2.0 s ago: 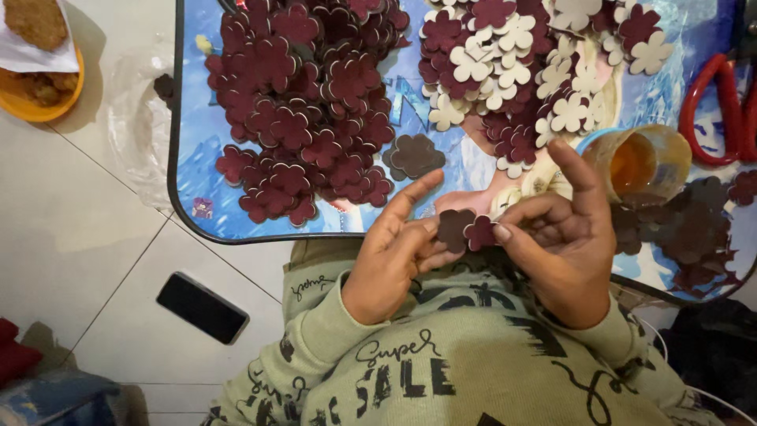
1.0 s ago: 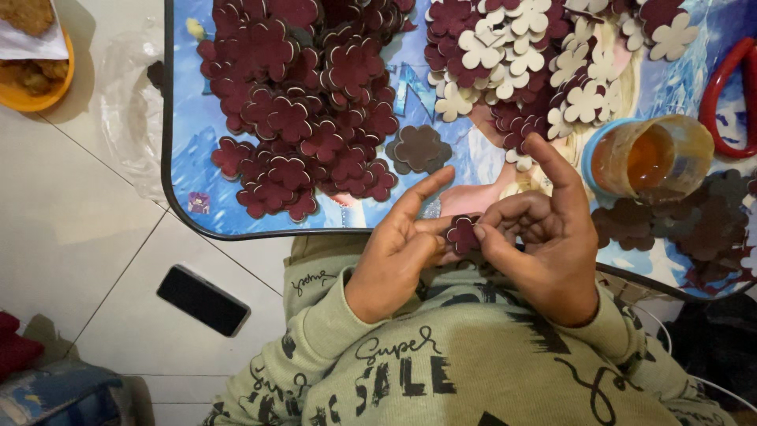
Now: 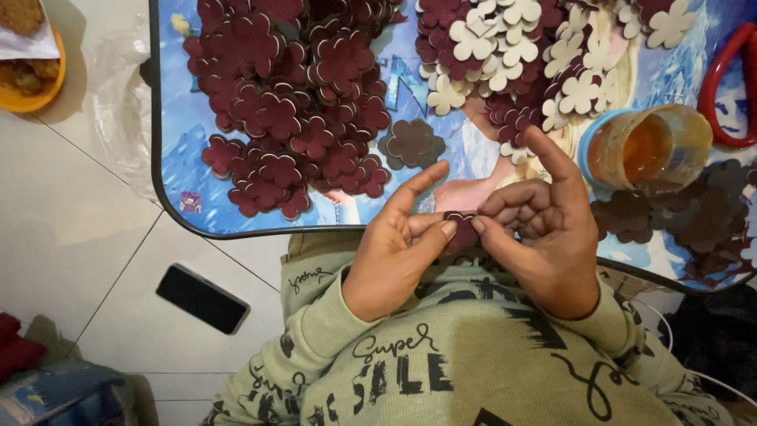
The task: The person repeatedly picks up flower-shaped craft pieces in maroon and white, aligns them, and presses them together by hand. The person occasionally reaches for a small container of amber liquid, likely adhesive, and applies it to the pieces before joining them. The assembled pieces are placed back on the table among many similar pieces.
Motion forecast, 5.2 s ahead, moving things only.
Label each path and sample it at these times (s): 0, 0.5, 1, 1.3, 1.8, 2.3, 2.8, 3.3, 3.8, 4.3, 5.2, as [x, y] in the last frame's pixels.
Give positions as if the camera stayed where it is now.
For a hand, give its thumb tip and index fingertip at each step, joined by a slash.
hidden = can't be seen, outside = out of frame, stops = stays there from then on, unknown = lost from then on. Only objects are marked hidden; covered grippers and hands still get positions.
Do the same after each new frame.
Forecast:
maroon flower cutout with white back: [461, 232] [461, 229] [466, 228] [473, 235] [479, 226] stops
dark brown flower cutout: [460, 227] [460, 224] [466, 224] [473, 230] [477, 224] stops
left hand: [449, 228]/[442, 166] [448, 229]/[441, 164] [454, 232]/[420, 155] [464, 231]/[434, 156] [469, 246]/[421, 152] [452, 223]/[369, 137] [451, 224]/[382, 139] [468, 238]/[406, 145] [464, 236]/[412, 149] [465, 236]/[415, 149] [465, 232]/[430, 161]
right hand: [479, 225]/[536, 131] [483, 234]/[535, 140] [478, 237]/[517, 152] [490, 235]/[528, 144] [500, 225]/[546, 140] [494, 236]/[539, 143] [518, 222]/[553, 141] [498, 222]/[542, 142] [500, 224]/[541, 142] [500, 227]/[544, 141] [496, 229]/[543, 144]

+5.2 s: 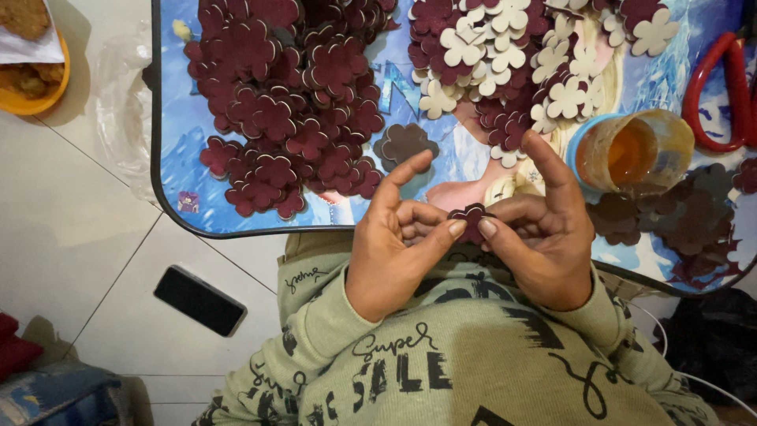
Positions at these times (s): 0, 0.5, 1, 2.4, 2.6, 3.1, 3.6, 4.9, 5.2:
maroon flower cutout with white back: [471, 222] [465, 224] [468, 230] [453, 225] [460, 226] [461, 232] [465, 222] hidden hidden
dark brown flower cutout: [470, 219] [464, 221] [466, 228] [453, 222] [459, 223] [460, 229] [463, 218] hidden hidden
left hand: [457, 229]/[424, 159] [456, 235]/[429, 169] [451, 232]/[429, 174] [463, 234]/[438, 174] [467, 235]/[443, 174] [439, 227]/[428, 166] [454, 233]/[435, 170] [530, 176]/[546, 138] [536, 169]/[542, 137]
right hand: [489, 226]/[535, 140] [480, 224]/[525, 141] [505, 210]/[538, 133] [486, 222]/[533, 136] [488, 230]/[538, 137] [485, 227]/[533, 136] [497, 221]/[544, 130] [588, 202]/[641, 162] [616, 234]/[691, 195]

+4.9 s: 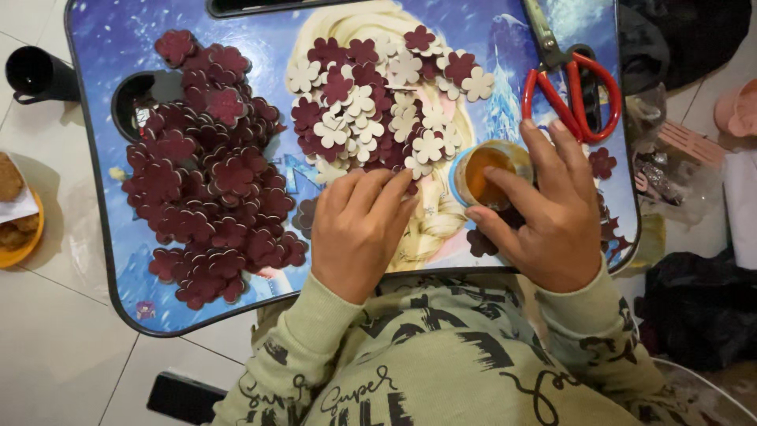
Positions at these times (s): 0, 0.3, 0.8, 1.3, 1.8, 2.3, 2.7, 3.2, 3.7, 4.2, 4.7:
maroon flower cutout with white back: [410, 187] [415, 181] [408, 219] [402, 253] [406, 259] [405, 267] [402, 278] [405, 266] [333, 253] [340, 264] [347, 274]
dark brown flower cutout: [305, 217] [305, 217] [305, 217] [305, 217] [305, 217] [305, 217] [305, 217] [305, 217] [311, 206] [322, 207] [345, 215]
left hand: [411, 204]/[406, 172] [416, 196]/[407, 171] [393, 215]/[395, 202] [387, 249]/[381, 211] [391, 252]/[380, 207] [386, 256]/[376, 211] [387, 269]/[383, 229] [319, 237]/[303, 214] [312, 232]/[301, 220] [324, 225]/[308, 224] [341, 220]/[322, 216]
right hand: [470, 211]/[494, 169] [489, 232]/[531, 186] [495, 297]/[508, 256] [438, 266]/[414, 254] [434, 262]/[411, 250] [441, 253]/[440, 240] [420, 279]/[421, 254] [423, 264]/[428, 221] [350, 247]/[326, 181] [358, 255]/[333, 188] [368, 263]/[342, 196]

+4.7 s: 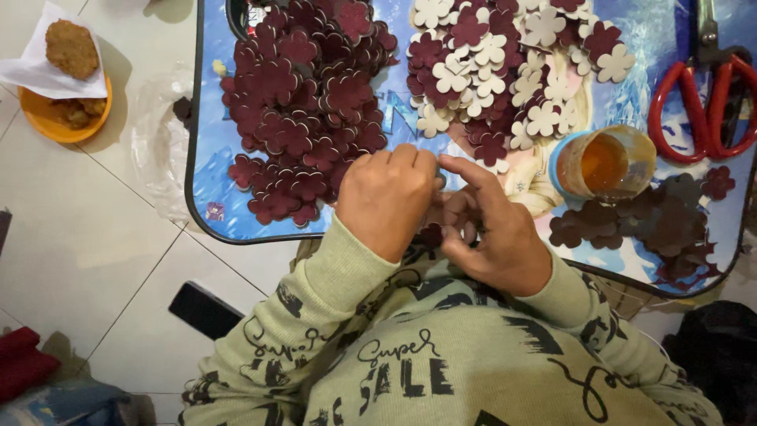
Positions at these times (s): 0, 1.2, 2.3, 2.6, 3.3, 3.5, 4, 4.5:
maroon flower cutout with white back: [431, 235] [433, 228] [444, 228] [440, 222] [459, 229] [451, 238] [449, 250] [446, 246]
dark brown flower cutout: [436, 179] [436, 181] [430, 191] [383, 165] [439, 226] [445, 230] [448, 247] [446, 244]
dark brown flower cutout: hidden hidden [437, 188] [430, 172] stops
left hand: [434, 182]/[419, 173] [430, 183]/[418, 170] [421, 194]/[413, 187] [357, 182]/[361, 178] [422, 219]/[413, 168] [422, 220]/[415, 171] [433, 232]/[418, 173] [420, 220]/[410, 169]
right hand: [449, 230]/[450, 158] [448, 228]/[477, 130] [460, 231]/[507, 142] [457, 222]/[503, 129] [483, 226]/[539, 132] [475, 236]/[522, 138] [471, 251]/[500, 148] [466, 244]/[500, 147]

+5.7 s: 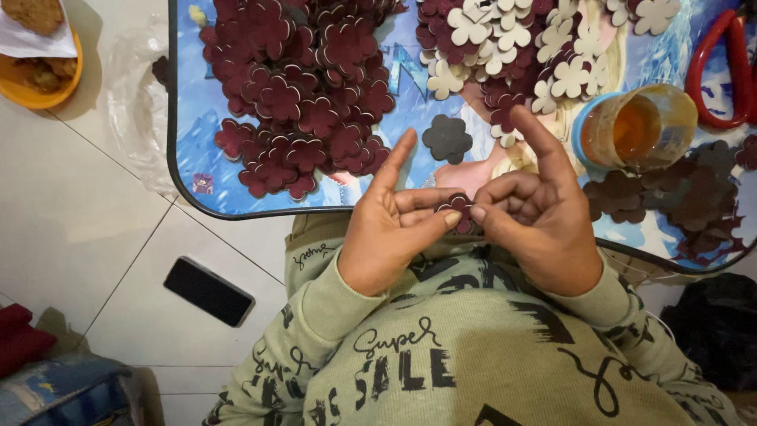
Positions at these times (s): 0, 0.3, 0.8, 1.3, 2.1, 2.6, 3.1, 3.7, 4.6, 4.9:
maroon flower cutout with white back: [459, 214] [462, 212] [467, 213] [466, 210] [462, 209] [461, 210] [344, 145] hidden hidden hidden
dark brown flower cutout: [458, 211] [461, 210] [466, 211] [465, 207] [461, 206] [459, 207] [344, 144] hidden hidden hidden
maroon flower cutout with white back: [445, 79] [445, 79] [445, 79] [445, 79] [445, 79] [445, 79] [445, 79] [443, 81] [446, 149] [445, 163]
left hand: [448, 219]/[407, 134] [450, 222]/[418, 143] [443, 208]/[416, 141] [456, 226]/[423, 137] [453, 217]/[421, 138] [446, 217]/[420, 140] [348, 165]/[287, 101] [435, 97]/[430, 51] [449, 157]/[438, 83] [451, 171]/[454, 131]
right hand: [483, 214]/[522, 114] [489, 208]/[528, 111] [494, 207]/[535, 110] [483, 215]/[519, 118] [480, 215]/[520, 118] [475, 231]/[524, 122] [506, 218]/[588, 118] [616, 164]/[671, 136] [588, 173]/[645, 135] [602, 189]/[663, 160]

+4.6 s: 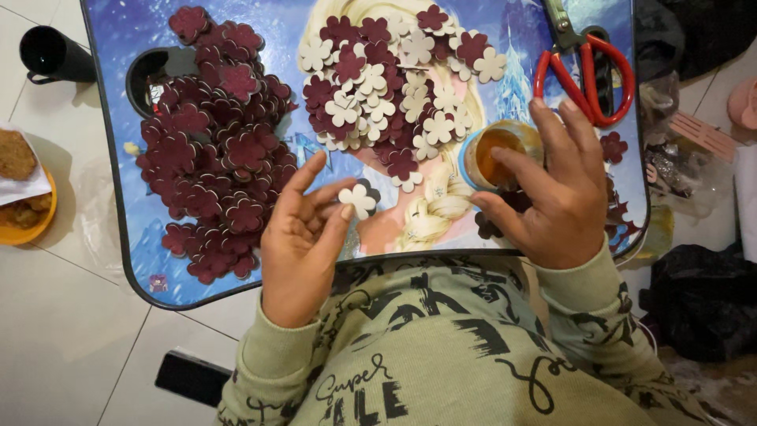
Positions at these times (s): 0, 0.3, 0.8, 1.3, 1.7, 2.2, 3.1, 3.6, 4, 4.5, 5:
maroon flower cutout with white back: [357, 201] [366, 212] [400, 225] [404, 236] [403, 236] [406, 244] [390, 234] [390, 225] [398, 238] [405, 245] [398, 248]
dark brown flower cutout: [368, 193] [368, 193] [368, 193] [368, 193] [368, 193] [368, 193] [360, 192] [346, 207] [381, 232] [395, 241] [394, 245]
left hand: [347, 212]/[323, 156] [359, 220]/[357, 187] [380, 233]/[375, 191] [380, 237]/[376, 191] [377, 237]/[363, 181] [380, 240]/[372, 192] [351, 213]/[347, 192] [313, 215]/[332, 195] [349, 237]/[369, 223] [364, 241]/[383, 230] [364, 248]/[386, 236]
right hand: [471, 196]/[503, 157] [482, 207]/[521, 173] [477, 254]/[488, 227] [430, 247]/[403, 233] [424, 250]/[397, 236] [425, 235]/[417, 212] [398, 235]/[385, 197] [394, 230]/[386, 186] [405, 246]/[403, 194] [409, 249]/[407, 187] [399, 251]/[391, 189]

